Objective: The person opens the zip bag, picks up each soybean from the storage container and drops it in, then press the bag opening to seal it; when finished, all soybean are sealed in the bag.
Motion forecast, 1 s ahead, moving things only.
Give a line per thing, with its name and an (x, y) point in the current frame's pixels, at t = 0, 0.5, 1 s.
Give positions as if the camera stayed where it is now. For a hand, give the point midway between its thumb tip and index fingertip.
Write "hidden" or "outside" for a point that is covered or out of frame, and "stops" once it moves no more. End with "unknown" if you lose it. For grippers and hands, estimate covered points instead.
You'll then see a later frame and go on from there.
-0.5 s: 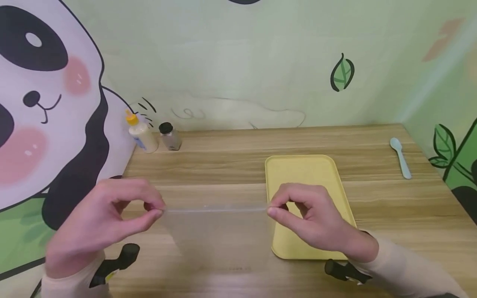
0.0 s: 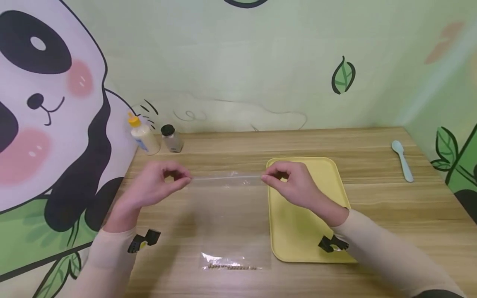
clear zip bag containing soybeans: (231, 222) (233, 216) (232, 210)
left hand: (191, 178) (202, 169) (208, 168)

